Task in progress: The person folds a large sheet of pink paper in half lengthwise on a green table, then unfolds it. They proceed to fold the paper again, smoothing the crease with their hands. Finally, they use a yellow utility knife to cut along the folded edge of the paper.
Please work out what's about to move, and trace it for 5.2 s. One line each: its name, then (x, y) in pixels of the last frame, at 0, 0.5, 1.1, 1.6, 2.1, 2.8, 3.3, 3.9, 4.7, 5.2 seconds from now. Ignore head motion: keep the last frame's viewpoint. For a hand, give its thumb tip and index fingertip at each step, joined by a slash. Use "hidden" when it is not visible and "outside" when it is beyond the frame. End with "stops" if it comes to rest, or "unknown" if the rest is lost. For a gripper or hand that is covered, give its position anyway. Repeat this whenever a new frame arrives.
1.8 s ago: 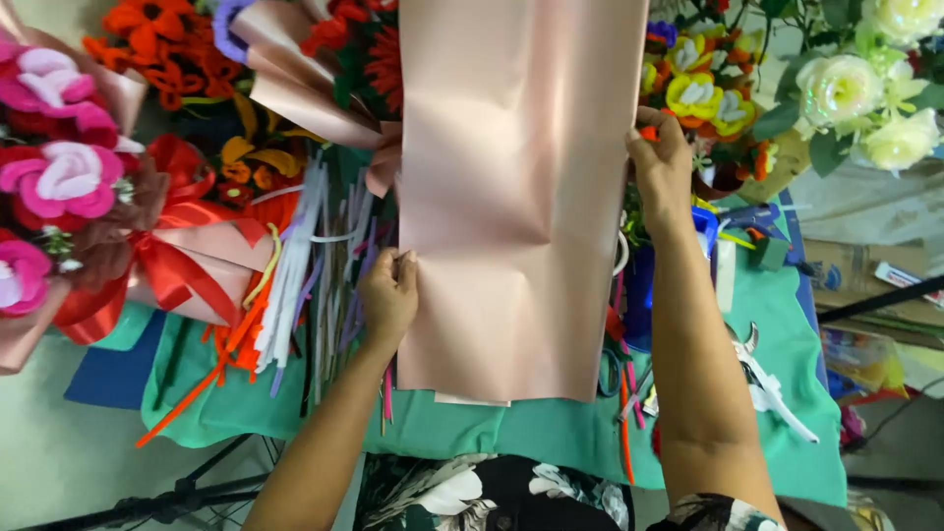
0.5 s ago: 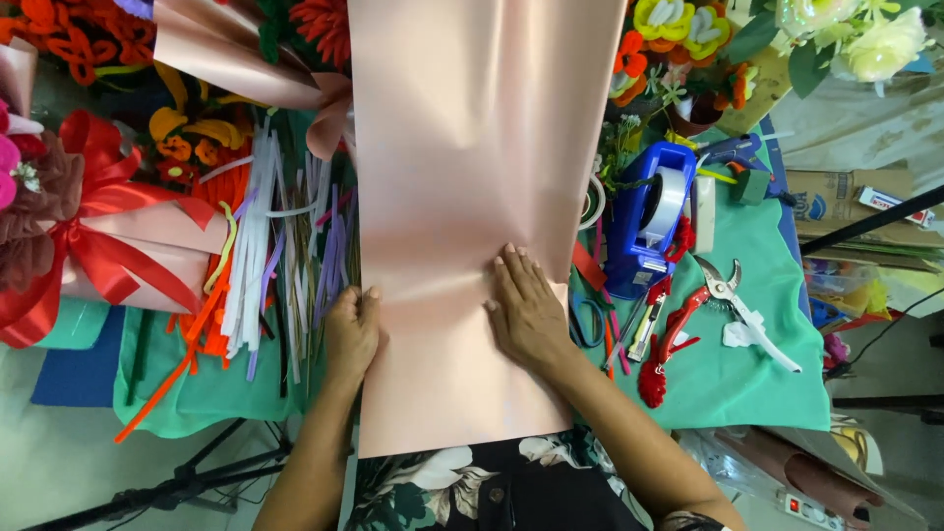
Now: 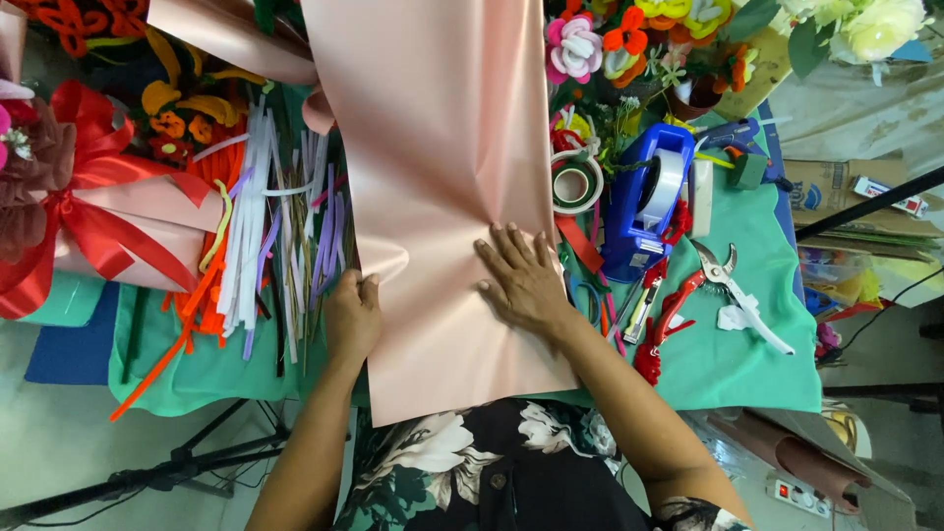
large pink paper sheet: (450, 192) (447, 199) (435, 189) (408, 149) (424, 135) (450, 169) (450, 183) (459, 187) (457, 164) (466, 155)
left hand: (374, 281)/(369, 287) (371, 278)/(368, 283) (415, 300)/(360, 244) (401, 295)/(410, 299) (426, 313)/(438, 294) (463, 406)/(465, 326) (406, 337)/(396, 288) (358, 233)/(336, 207) (348, 196)/(352, 208) (358, 186)/(344, 175)
right hand: (475, 286)/(474, 244) (564, 289)/(572, 260) (552, 280)/(533, 265) (557, 252)/(553, 240) (548, 290)/(542, 274) (649, 275)/(632, 248) (787, 340)/(728, 272) (555, 224)/(581, 193) (561, 187)/(553, 198) (565, 185)/(553, 192)

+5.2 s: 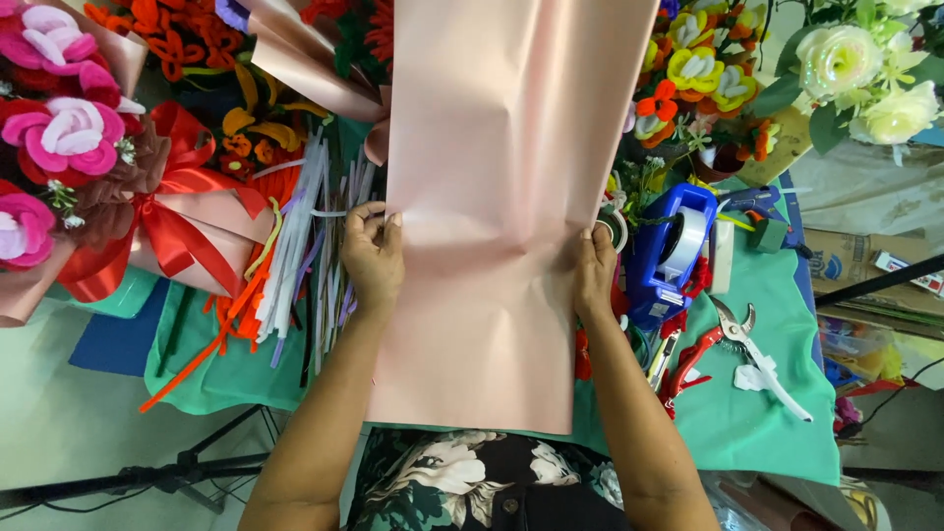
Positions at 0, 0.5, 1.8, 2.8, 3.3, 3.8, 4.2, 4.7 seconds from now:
large pink paper sheet: (499, 199) (503, 198) (487, 194) (499, 149) (475, 88) (455, 72) (445, 76) (445, 95)
left hand: (397, 218)/(386, 207) (409, 218)/(409, 224) (398, 199)/(387, 236) (386, 173)/(372, 210) (349, 94)/(355, 88) (368, 73)/(362, 39) (344, 65)/(341, 30) (345, 61)/(343, 28)
right hand: (588, 234)/(577, 240) (594, 231)/(580, 233) (665, 2)/outside outside outside outside (575, 125)/(586, 93) (569, 290)/(587, 246)

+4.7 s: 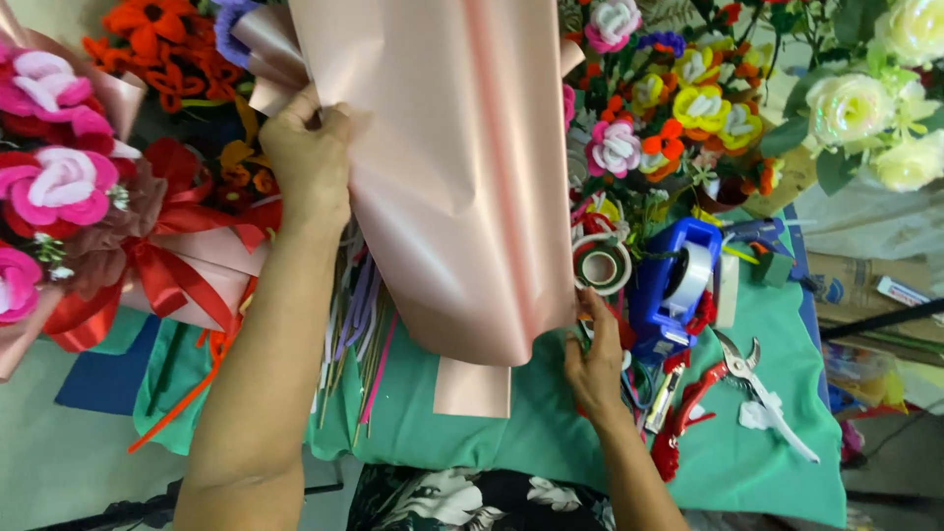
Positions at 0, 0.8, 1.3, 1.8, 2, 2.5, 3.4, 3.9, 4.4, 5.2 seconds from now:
large pink paper sheet: (450, 140) (470, 157) (469, 156) (464, 156) (466, 155) (462, 157) (484, 151) (479, 149) (472, 194) (476, 199)
left hand: (348, 108)/(347, 75) (359, 98)/(362, 76) (351, 92)/(354, 67) (349, 95)/(347, 61) (349, 95)/(349, 65) (346, 93)/(345, 66) (352, 98)/(347, 69) (374, 158)/(332, 137) (411, 325)/(428, 327) (420, 335)/(427, 352)
right hand: (573, 331)/(592, 288) (606, 337)/(613, 306) (615, 355)/(632, 314) (611, 359)/(621, 326) (611, 355)/(620, 323) (611, 358)/(616, 325) (659, 334)/(663, 315) (645, 326)/(654, 304) (643, 328)/(656, 312) (640, 337)/(653, 322)

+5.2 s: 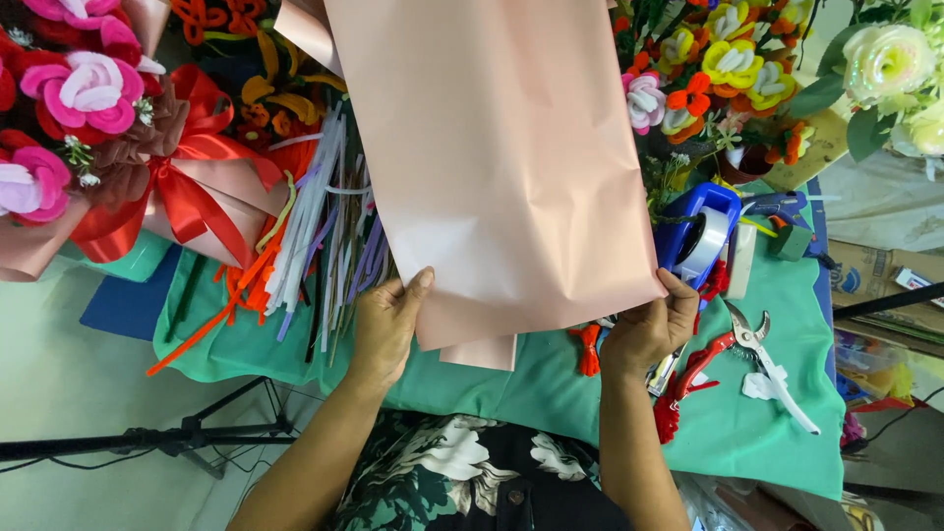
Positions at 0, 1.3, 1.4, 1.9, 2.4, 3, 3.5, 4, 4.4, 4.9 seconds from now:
large pink paper sheet: (494, 148) (482, 151) (483, 153) (505, 180) (517, 181) (500, 191) (444, 194) (436, 193) (450, 191) (511, 191)
left hand: (431, 278)/(437, 296) (403, 295)/(410, 310) (401, 298)/(408, 312) (397, 324)/(405, 308) (408, 336)/(395, 369) (392, 353)/(382, 369) (367, 361)/(360, 381) (371, 361)/(353, 396) (372, 365)/(360, 396) (388, 366)/(389, 377)
right hand: (649, 298)/(664, 284) (648, 261)/(608, 229) (622, 250)/(594, 230) (616, 279)/(623, 291) (533, 349)/(545, 302) (434, 384)/(423, 321) (451, 374)/(438, 326) (467, 338)/(474, 287) (542, 249)/(556, 233) (580, 248)/(585, 250)

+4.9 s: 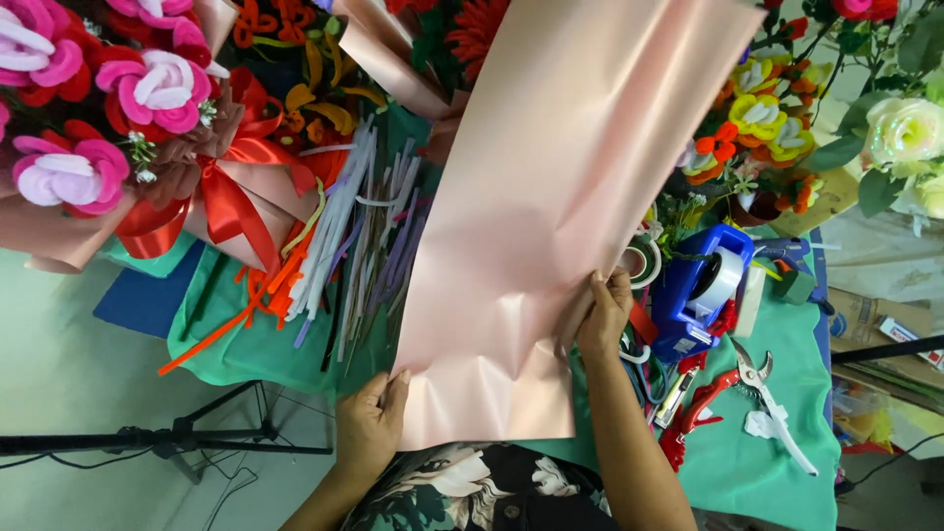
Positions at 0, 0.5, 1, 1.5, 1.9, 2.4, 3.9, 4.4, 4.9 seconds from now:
large pink paper sheet: (538, 214) (527, 217) (538, 218) (544, 212) (548, 214) (552, 210) (525, 197) stops
left hand: (407, 379)/(407, 389) (421, 385)/(405, 411) (427, 396)/(420, 389) (440, 204)/(441, 216) (454, 169)/(458, 174) (472, 173)/(471, 163) (437, 186)/(457, 168) (430, 214)/(455, 188) (427, 237)/(457, 182)
right hand: (597, 274)/(602, 277) (539, 287)/(526, 268) (446, 356)/(449, 365) (450, 366)/(458, 371) (448, 362)/(455, 364) (451, 360)/(455, 368) (416, 345)/(416, 342) (416, 344)/(419, 339) (424, 355)/(401, 327)

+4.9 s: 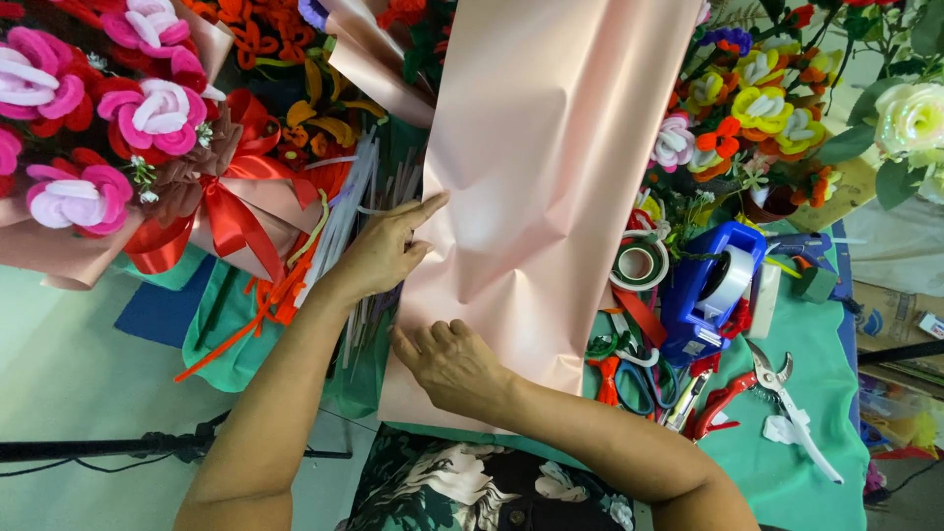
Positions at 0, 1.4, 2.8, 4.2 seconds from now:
large pink paper sheet: (524, 207) (496, 213) (484, 205) (503, 194)
left hand: (426, 246)/(452, 191) (411, 248)/(425, 206) (398, 237)/(407, 190) (396, 296)/(397, 288)
right hand: (426, 363)/(403, 336) (511, 321)/(539, 282) (520, 348)/(536, 308) (576, 249)/(578, 247)

